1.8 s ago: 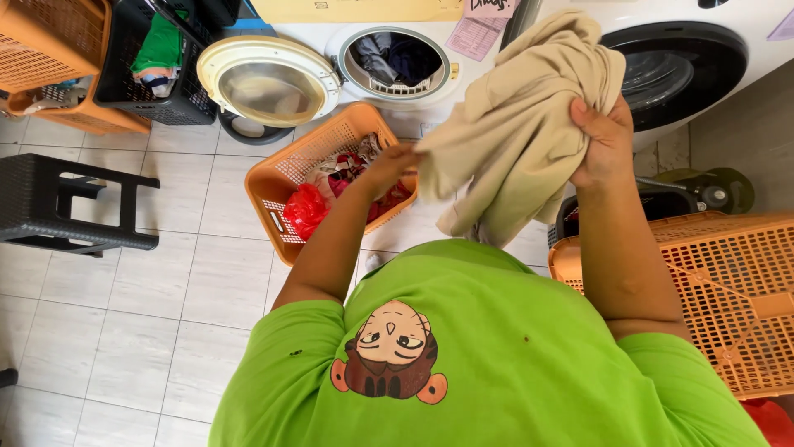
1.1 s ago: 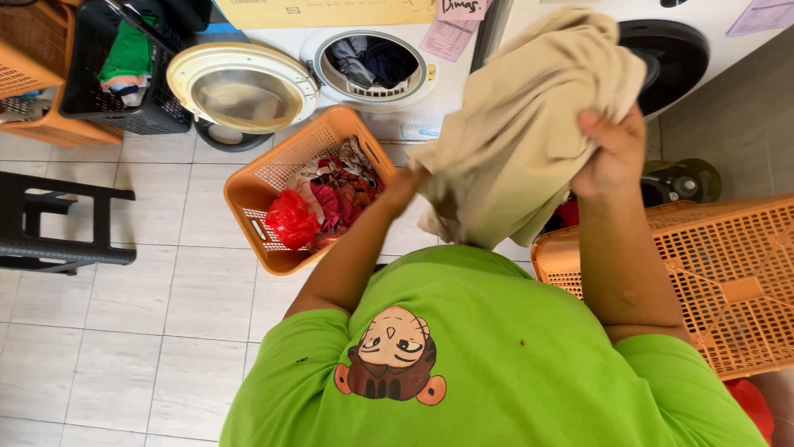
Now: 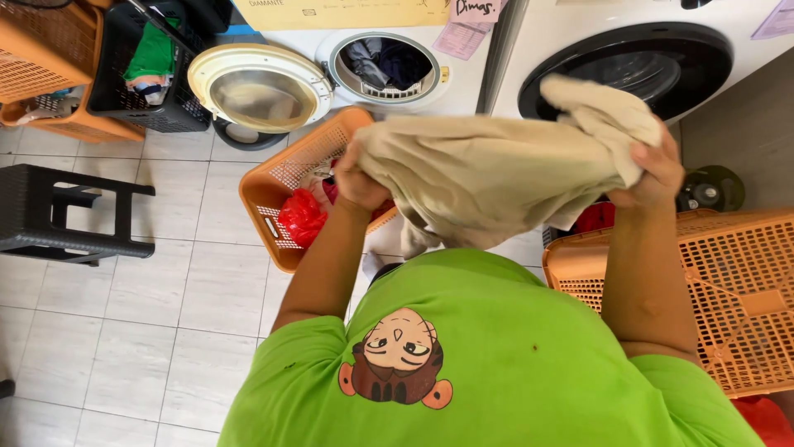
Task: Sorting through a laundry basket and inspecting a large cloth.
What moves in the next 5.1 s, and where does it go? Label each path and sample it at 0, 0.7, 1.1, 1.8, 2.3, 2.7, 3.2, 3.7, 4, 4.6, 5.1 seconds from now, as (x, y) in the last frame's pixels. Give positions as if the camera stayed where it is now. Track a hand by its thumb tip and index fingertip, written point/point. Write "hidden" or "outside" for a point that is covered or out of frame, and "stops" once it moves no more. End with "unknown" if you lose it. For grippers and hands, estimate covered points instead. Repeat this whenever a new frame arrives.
large beige cloth: (496, 168) (442, 167) (419, 165) (447, 163) (489, 179) (543, 142) (520, 142) (405, 180) (398, 186) (319, 286) (301, 296)
left hand: (359, 147)/(390, 132) (331, 131)/(333, 106) (288, 130)/(291, 109) (333, 125)/(333, 116) (449, 181)/(444, 168) (419, 150)/(422, 146) (410, 128)/(426, 128) (398, 193)/(402, 146) (322, 201)/(309, 178) (320, 241)/(322, 238) (295, 264)/(321, 252)
right hand: (641, 150)/(631, 117) (568, 149)/(572, 138) (586, 134)/(587, 101) (593, 122)/(595, 104) (520, 148)/(516, 132) (661, 82)/(646, 65) (635, 88)/(647, 70) (479, 168)/(475, 163) (509, 142)/(505, 145) (360, 245)/(355, 245) (347, 224)/(324, 236)

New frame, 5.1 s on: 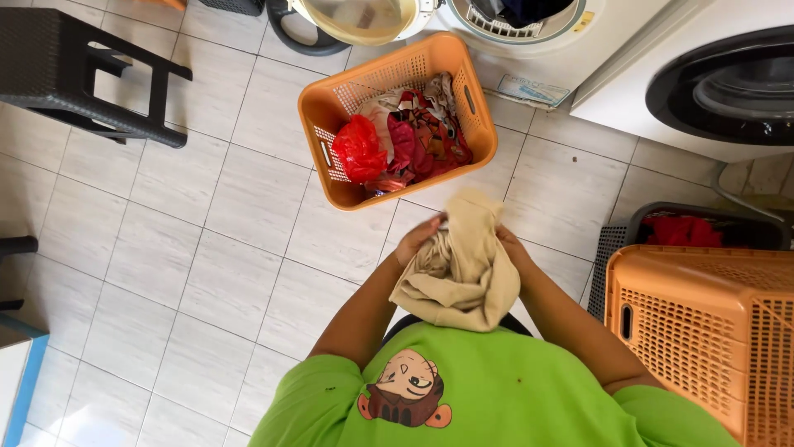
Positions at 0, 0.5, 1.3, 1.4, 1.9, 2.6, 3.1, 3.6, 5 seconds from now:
large beige cloth: (459, 267) (413, 216) (392, 177) (410, 157) (462, 61) outside stops
small taupe underwear with elastic waistband: (439, 92) (439, 92) (439, 92) (439, 92) (439, 92) (439, 92) (391, 139) (413, 154) (384, 177)
left hand: (431, 219)/(452, 209) (392, 219)/(398, 207) (300, 186)/(305, 167) (306, 159)/(310, 142) (345, 135)/(350, 123) (366, 140)/(369, 132) (351, 158)/(343, 145) (366, 159)/(358, 138) (357, 157)/(358, 149)
right hand: (509, 192)/(471, 196) (437, 216)/(438, 204) (429, 174)/(417, 172) (450, 160)/(435, 162) (491, 81)/(488, 74) (390, 123)/(392, 111) (369, 137)/(371, 129) (384, 128)/(382, 115) (374, 168)/(357, 121)

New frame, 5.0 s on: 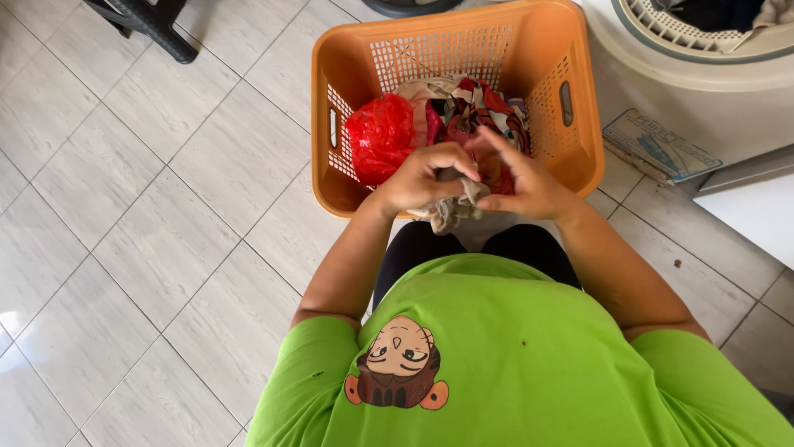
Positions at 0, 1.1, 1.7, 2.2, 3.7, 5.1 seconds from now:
small taupe underwear with elastic waistband: (454, 204) (473, 200) (471, 198) (502, 132) outside outside
left hand: (465, 187)/(473, 176) (417, 197)/(426, 178) (431, 179)/(424, 167) (431, 161)/(418, 138) (485, 215)/(485, 179) (457, 166)/(464, 119)
right hand: (478, 208)/(480, 131) (500, 214)/(480, 174) (514, 217)/(522, 205) (548, 148)/(565, 121) (581, 130)/(586, 134) (492, 186)/(479, 141)

